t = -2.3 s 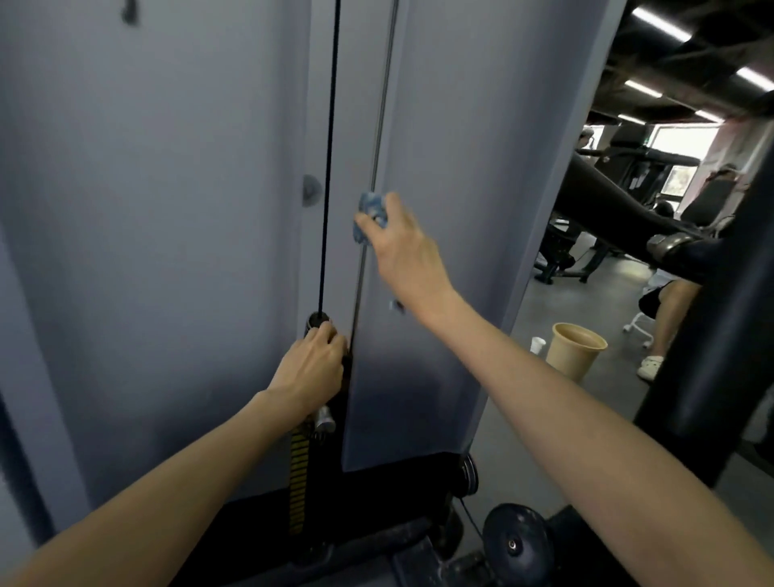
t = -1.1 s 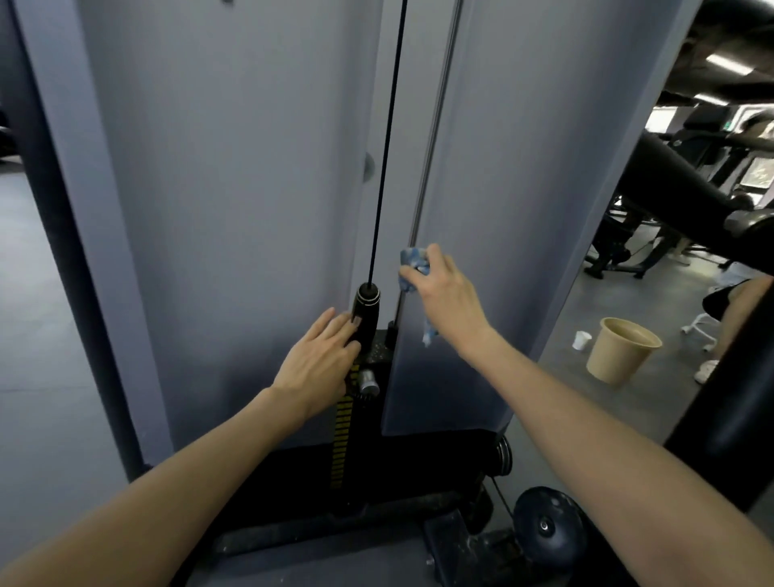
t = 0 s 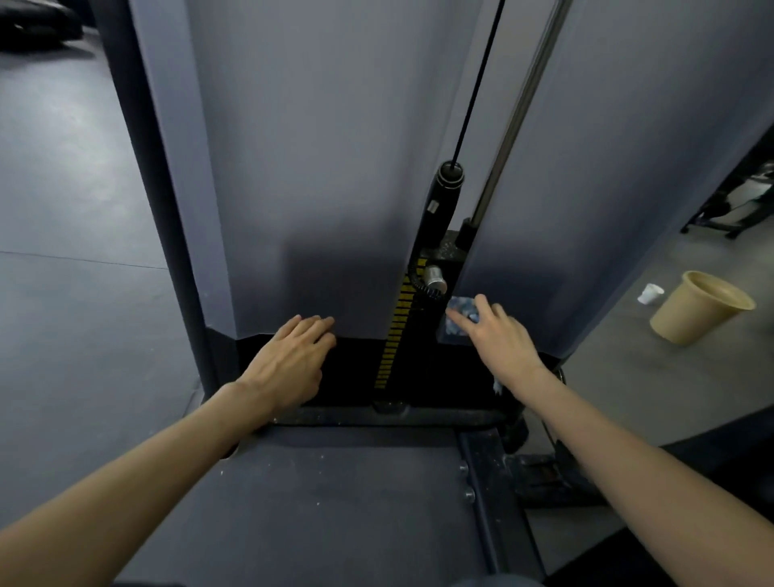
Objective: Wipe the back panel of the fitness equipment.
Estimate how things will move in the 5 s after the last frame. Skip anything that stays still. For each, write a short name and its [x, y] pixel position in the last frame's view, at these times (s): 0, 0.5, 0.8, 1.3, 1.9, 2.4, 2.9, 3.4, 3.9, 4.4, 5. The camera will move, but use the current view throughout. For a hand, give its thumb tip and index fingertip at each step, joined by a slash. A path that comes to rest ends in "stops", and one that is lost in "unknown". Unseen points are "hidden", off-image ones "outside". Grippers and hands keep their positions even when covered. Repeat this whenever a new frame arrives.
blue patterned cleaning cloth: [460, 316] [349, 363] [268, 361] [210, 360] [240, 372] [250, 401] [278, 372] [276, 365] [288, 402] [241, 388] [292, 412]
left hand: [303, 377]/[323, 347] [235, 399]/[256, 385] [156, 411]/[190, 386] [191, 403]/[203, 353] [190, 412]/[203, 362] [203, 415]/[202, 360] [229, 429]/[224, 366] [220, 434]/[224, 367] [194, 425]/[221, 368] [171, 399]/[190, 347] [191, 425]/[212, 366]
right hand: [486, 341]/[455, 305] [380, 381]/[342, 339] [304, 367]/[260, 333] [220, 353]/[211, 351] [236, 387]/[217, 376] [261, 411]/[229, 403] [297, 372]/[271, 360] [290, 373]/[266, 363] [302, 412]/[269, 399] [240, 413]/[214, 396] [316, 429]/[289, 404]

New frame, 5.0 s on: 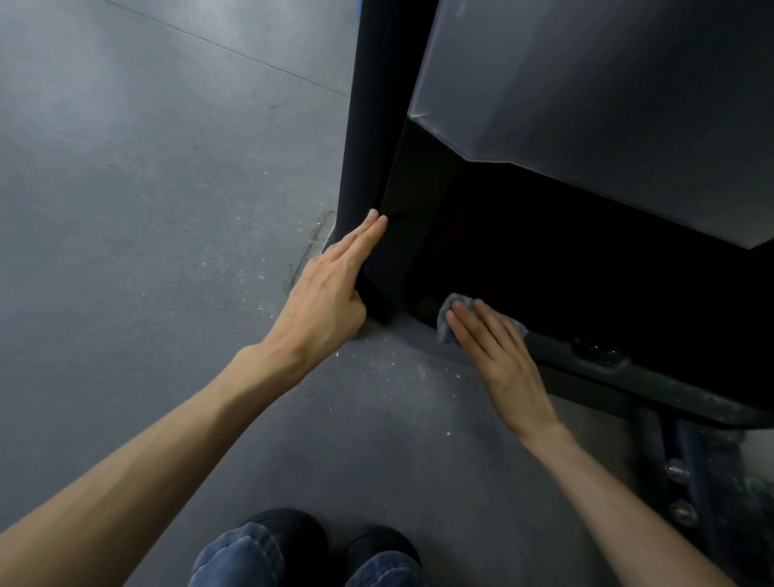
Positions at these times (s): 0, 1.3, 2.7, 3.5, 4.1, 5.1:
blue patterned cleaning cloth: [457, 315] [528, 347] [519, 289] [464, 290] [486, 219] [437, 201]
left hand: [335, 294]/[381, 209] [390, 342]/[413, 253] [394, 349]/[424, 255] [369, 341]/[401, 246] [365, 334]/[393, 246] [332, 299]/[359, 222]
right hand: [484, 349]/[461, 303] [523, 389]/[546, 340] [511, 304]/[479, 289] [468, 304]/[429, 287] [479, 245]/[454, 217] [399, 221]/[372, 189]

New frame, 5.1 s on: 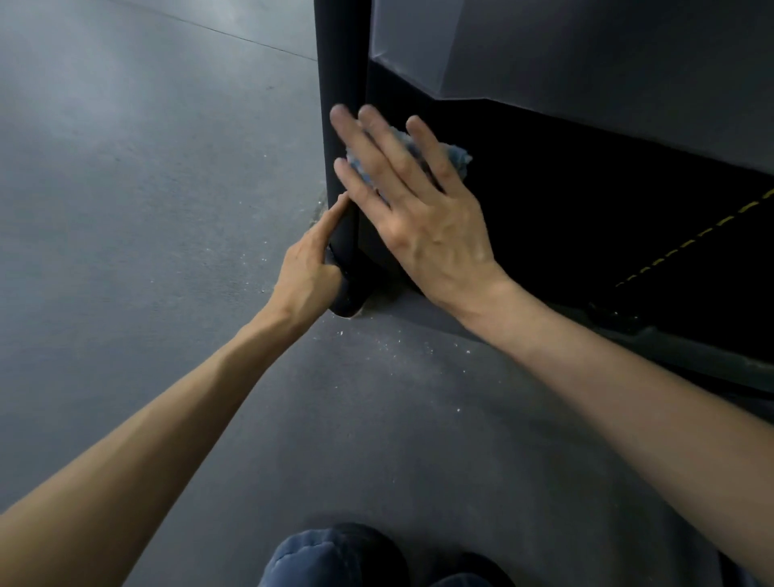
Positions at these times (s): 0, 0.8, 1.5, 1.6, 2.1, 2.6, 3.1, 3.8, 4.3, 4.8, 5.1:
blue patterned cleaning cloth: [414, 155] [437, 288] [607, 345] [606, 339] [593, 327] [610, 326] [573, 333] [615, 323] [603, 325] [753, 352] [766, 307]
left hand: [321, 274]/[344, 191] [386, 321]/[410, 260] [477, 356]/[516, 297] [485, 358]/[521, 299] [497, 357]/[545, 309] [505, 352]/[544, 307] [509, 352]/[546, 307] [512, 355]/[548, 311] [519, 354]/[545, 311] [549, 347]/[578, 308] [552, 345]/[580, 307]
right hand: [372, 179]/[344, 148] [462, 316]/[446, 270] [608, 381]/[632, 337] [599, 370]/[625, 328] [605, 363]/[618, 311] [615, 357]/[630, 311] [596, 359]/[594, 317] [623, 348]/[638, 313] [609, 345]/[620, 309] [761, 372]/outside [767, 325]/outside

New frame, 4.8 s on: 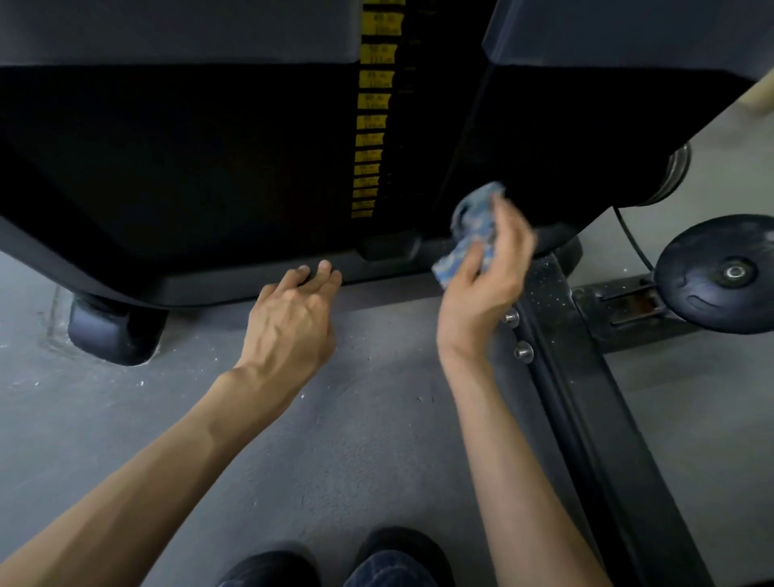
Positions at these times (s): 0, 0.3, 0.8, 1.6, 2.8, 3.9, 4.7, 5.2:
blue patterned cleaning cloth: [472, 230] [458, 185] [485, 173] [668, 125] [460, 261] [516, 253] [515, 272] [530, 240]
right hand: [483, 246]/[499, 203] [466, 201]/[471, 163] [498, 193]/[502, 150] [651, 138]/[691, 109] [470, 289]/[475, 248] [525, 283]/[528, 242] [522, 283]/[528, 253] [516, 274]/[538, 232]

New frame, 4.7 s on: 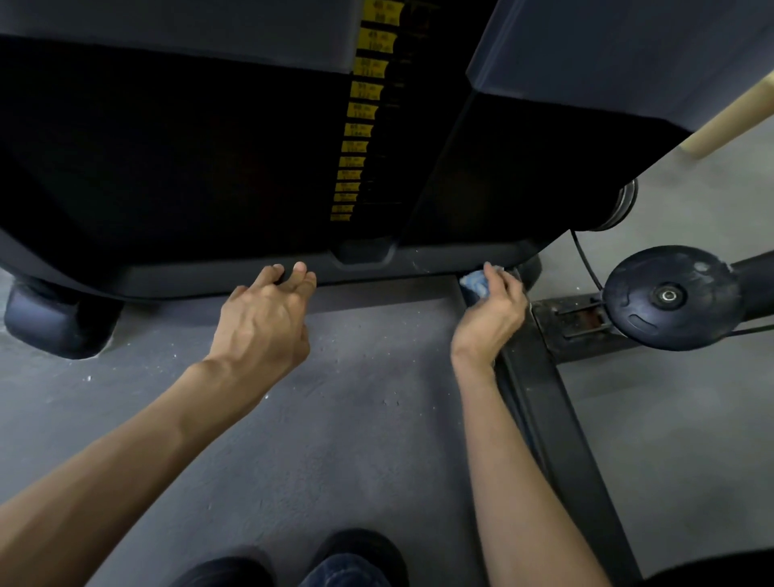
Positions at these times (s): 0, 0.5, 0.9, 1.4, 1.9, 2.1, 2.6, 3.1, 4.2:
blue patterned cleaning cloth: [478, 283] [492, 255] [457, 274] [415, 277] [431, 260] [408, 286] [383, 251] [339, 254] [514, 150]
right hand: [483, 294]/[490, 267] [478, 285]/[500, 247] [475, 298]/[473, 263] [429, 313]/[420, 269] [433, 302]/[430, 256] [438, 308]/[411, 277] [402, 291]/[385, 246] [351, 274]/[348, 237] [506, 179]/[533, 128]

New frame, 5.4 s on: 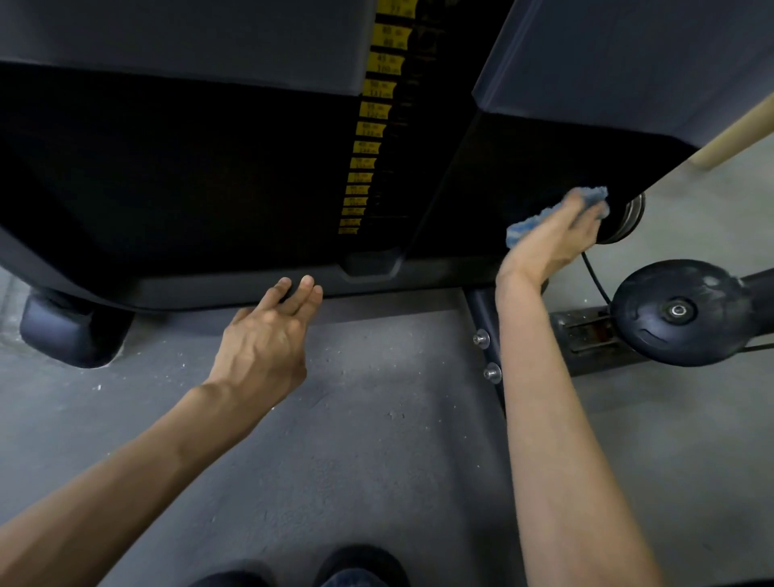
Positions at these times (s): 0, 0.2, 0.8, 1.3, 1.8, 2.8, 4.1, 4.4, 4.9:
blue patterned cleaning cloth: [556, 214] [515, 187] [415, 191] [370, 260] [337, 278] outside hidden hidden hidden
left hand: [293, 332]/[318, 264] [292, 330]/[318, 264] [292, 329]/[318, 263] [282, 340]/[305, 274] [222, 376]/[248, 315] outside unknown
right hand: [579, 184]/[581, 188] [507, 192]/[532, 166] [431, 191]/[417, 171] [375, 276]/[371, 245] [351, 298]/[339, 267] outside unknown

